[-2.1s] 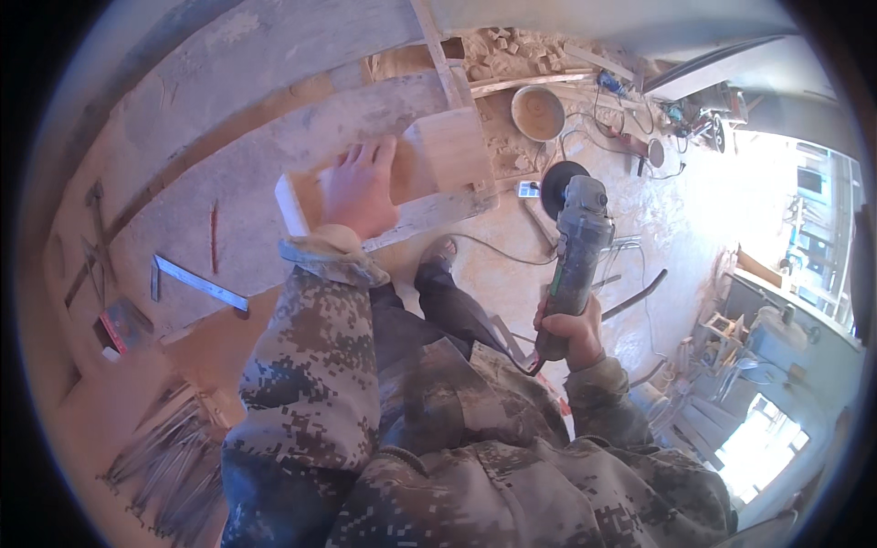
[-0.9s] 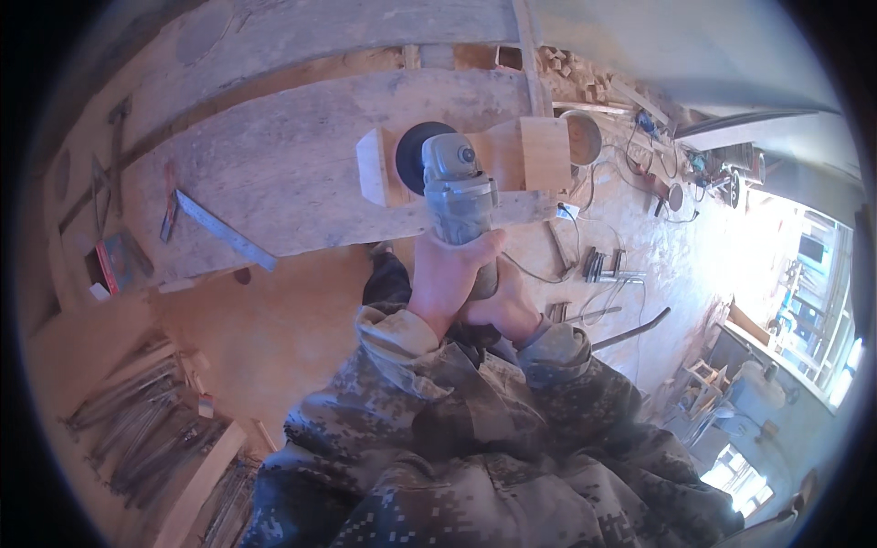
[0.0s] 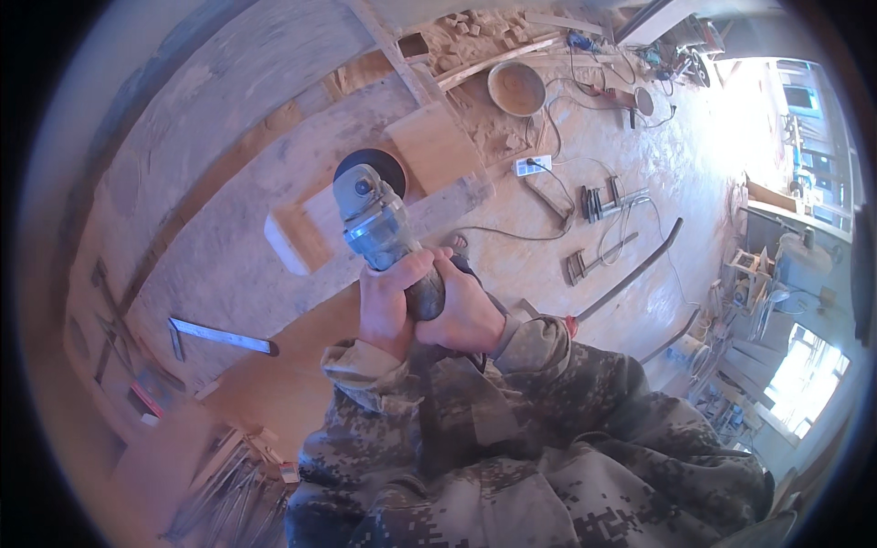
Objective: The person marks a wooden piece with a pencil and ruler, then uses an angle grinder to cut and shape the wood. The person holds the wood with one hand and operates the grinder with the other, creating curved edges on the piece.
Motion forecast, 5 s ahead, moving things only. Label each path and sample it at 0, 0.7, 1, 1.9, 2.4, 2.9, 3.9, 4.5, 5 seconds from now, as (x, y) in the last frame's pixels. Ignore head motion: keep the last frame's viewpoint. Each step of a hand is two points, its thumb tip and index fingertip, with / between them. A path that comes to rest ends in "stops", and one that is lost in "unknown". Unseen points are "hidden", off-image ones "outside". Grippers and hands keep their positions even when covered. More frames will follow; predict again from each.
grey angle grinder: (385, 233) (377, 231) (368, 240) (367, 231) (367, 221) (364, 217) (372, 232) (367, 242) (364, 252)
left hand: (422, 260)/(431, 250) (412, 257)/(420, 252) (406, 259)/(413, 255) (404, 253)/(409, 249) (403, 242)/(408, 236) (402, 235)/(401, 227) (408, 256)/(417, 253) (405, 261)/(413, 256) (400, 274)/(410, 269)
right hand: (414, 325)/(419, 256) (402, 325)/(410, 261) (399, 328)/(402, 258) (393, 322)/(399, 264) (393, 315)/(397, 246) (391, 308)/(395, 238) (403, 324)/(405, 255) (400, 328)/(402, 259) (399, 339)/(401, 268)

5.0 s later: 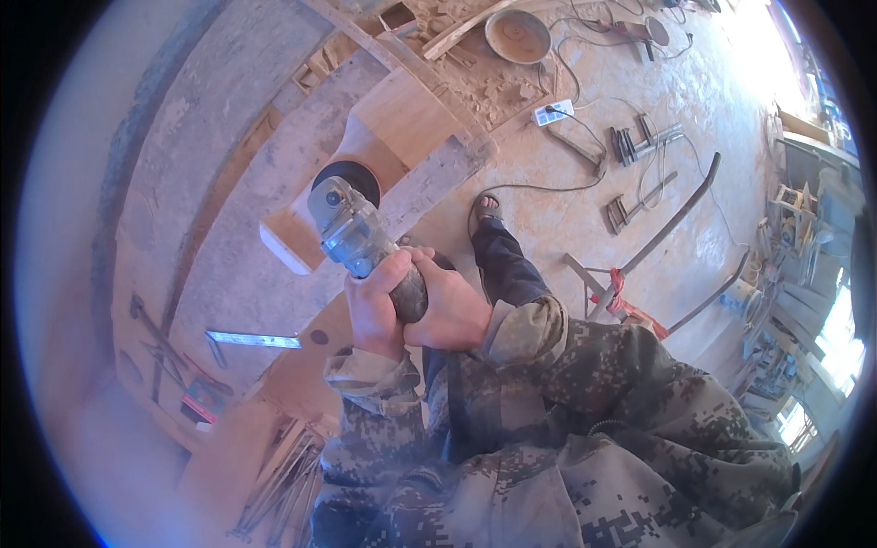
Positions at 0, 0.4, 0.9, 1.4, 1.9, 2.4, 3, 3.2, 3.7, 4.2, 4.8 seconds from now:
grey angle grinder: (359, 241) (371, 243) (379, 248) (386, 241) (381, 237) (378, 238) (376, 232) (367, 245) (360, 240) (365, 218) (353, 213)
left hand: (397, 258)/(411, 250) (411, 264)/(423, 256) (416, 268)/(431, 262) (425, 267)/(440, 260) (419, 263)/(435, 257) (417, 263)/(431, 253) (413, 255)/(427, 250) (408, 263)/(422, 258) (403, 259)/(411, 251) (409, 238)/(414, 229) (388, 228)/(401, 224)
right hand: (407, 325)/(405, 249) (416, 330)/(415, 255) stops

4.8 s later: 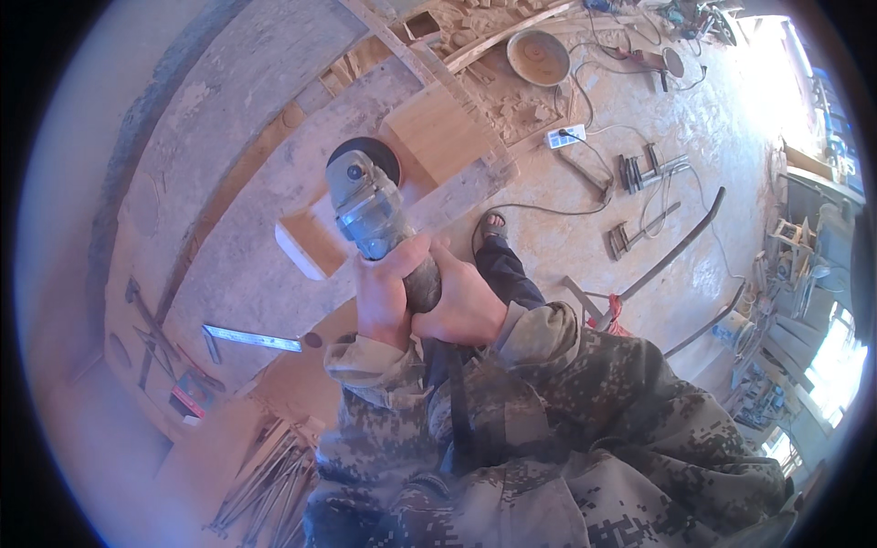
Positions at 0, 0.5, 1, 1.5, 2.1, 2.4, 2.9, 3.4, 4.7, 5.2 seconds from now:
grey angle grinder: (375, 222) (367, 205) (363, 204) (360, 208) (361, 215) (361, 229) (379, 218) (376, 235) (388, 247) (385, 241)
left hand: (411, 241)/(423, 238) (408, 226)/(412, 218) (406, 227)/(409, 216) (404, 229)/(409, 221) (404, 233)/(405, 228) (402, 244)/(405, 242) (418, 241)/(430, 238) (412, 257)/(425, 253) (426, 272)/(442, 268) (423, 267)/(438, 264)
right hand: (412, 318)/(418, 247) (404, 303)/(410, 229) (402, 305)/(409, 223) (400, 309)/(406, 229) (399, 318)/(404, 240) (400, 325)/(404, 247) (416, 318)/(421, 237) (412, 330)/(418, 250) (425, 341)/(430, 264) (422, 338)/(427, 259)

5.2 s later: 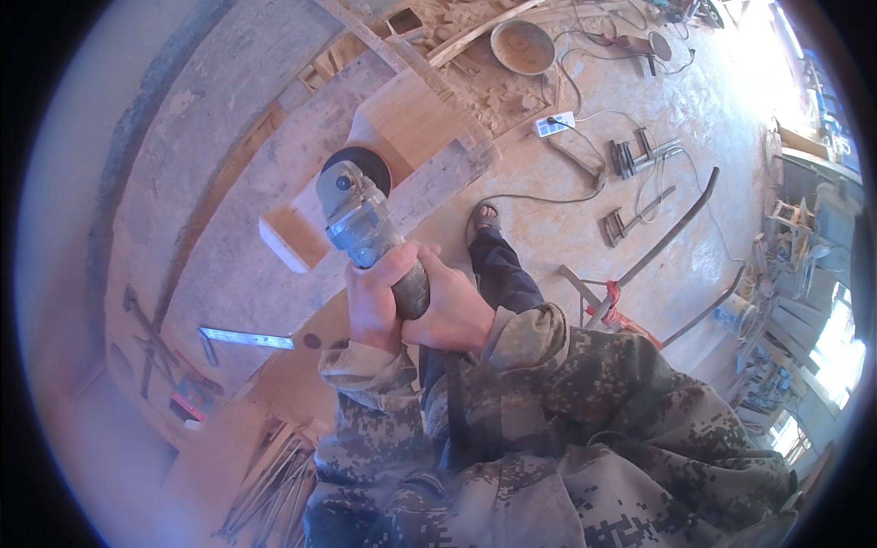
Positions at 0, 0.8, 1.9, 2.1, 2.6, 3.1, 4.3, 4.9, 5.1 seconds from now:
grey angle grinder: (364, 230) (366, 239) (363, 264) (362, 261) (596, 129) (651, 115) (416, 233) (412, 239) (397, 243)
curved wooden block: (358, 170) (358, 170) (358, 170) (358, 170) (358, 170) (364, 171) (345, 227) stops
left hand: (401, 253)/(418, 251) (407, 259)/(417, 254) (401, 279)/(410, 275) (404, 275)/(413, 264) (376, 178)/(397, 178) (377, 153)/(334, 146) (454, 243)/(450, 234) (446, 247)/(447, 243) (434, 246)/(434, 242)
right hand: (406, 327)/(409, 248) (407, 336)/(410, 255) (409, 353)/(409, 279) (415, 347)/(403, 274) (601, 228)/(588, 189) (649, 202)/(629, 172) (470, 327)/(453, 267) (462, 329)/(450, 264) (455, 333)/(442, 267)

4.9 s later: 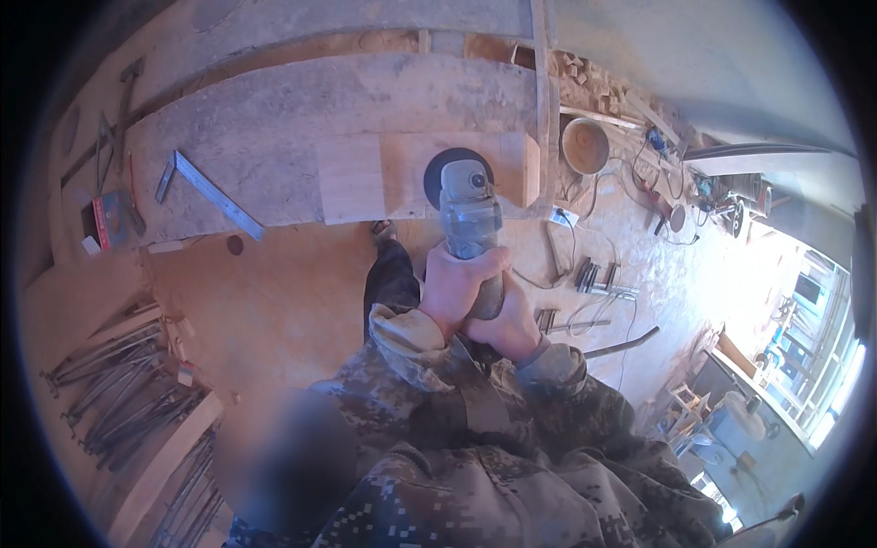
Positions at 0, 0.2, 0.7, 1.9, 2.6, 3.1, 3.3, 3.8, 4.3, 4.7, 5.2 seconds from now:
grey angle grinder: (470, 227) (460, 221) (463, 217) (454, 196) (472, 196) (444, 183) (454, 185) (485, 197) (446, 185) (450, 185) (474, 194)
left hand: (502, 253)/(497, 251) (498, 247)/(493, 243) (497, 243)/(493, 239) (491, 222)/(486, 219) (502, 222)/(498, 216) (483, 209)/(477, 204) (489, 211)/(484, 209) (513, 224)/(508, 220) (483, 212)/(477, 209) (484, 211)/(479, 207) (504, 221)/(500, 216)
right hand: (459, 323)/(472, 266) (456, 323)/(467, 264) (456, 315)/(468, 259) (453, 303)/(459, 245) (459, 297)/(473, 240) (447, 293)/(451, 233) (448, 291)/(460, 234) (469, 300)/(483, 240) (448, 296)/(451, 236) (443, 293)/(451, 234) (456, 297)/(471, 243)

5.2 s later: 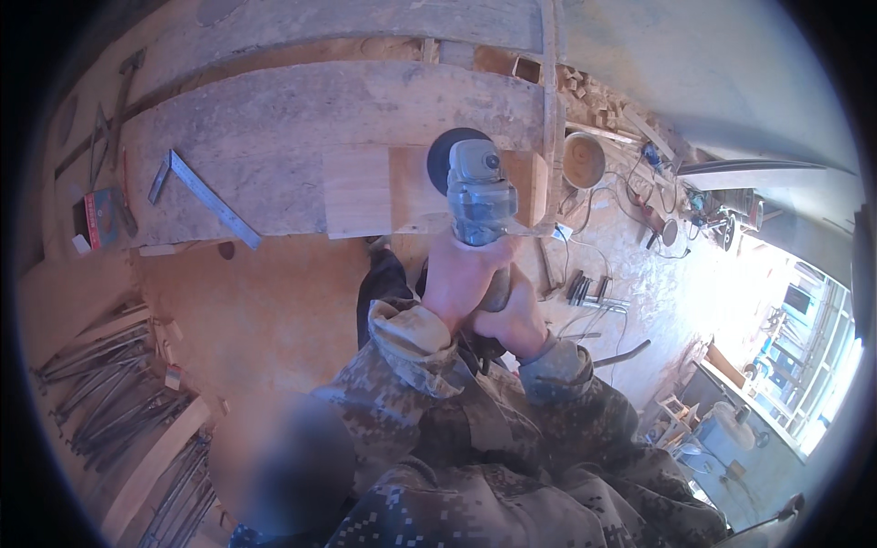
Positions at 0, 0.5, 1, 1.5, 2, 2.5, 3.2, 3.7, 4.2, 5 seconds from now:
grey angle grinder: (481, 211) (454, 196) (477, 206) (457, 196) (463, 200) (482, 217) (459, 216) (489, 228) (455, 206) (475, 228)
left hand: (511, 241)/(507, 234) (489, 224)/(483, 221) (507, 234)/(503, 230) (494, 224)/(487, 218) (498, 226)/(492, 223) (511, 246)/(505, 239) (490, 243)/(485, 239) (518, 256)/(513, 252) (490, 236)/(483, 230) (507, 257)/(499, 253)
right hand: (461, 316)/(475, 261) (456, 310)/(455, 247) (458, 306)/(470, 251) (447, 309)/(453, 248) (451, 307)/(459, 248) (468, 323)/(474, 264) (449, 324)/(456, 263) (471, 325)/(483, 270) (445, 317)/(453, 257) (462, 334)/(471, 274)

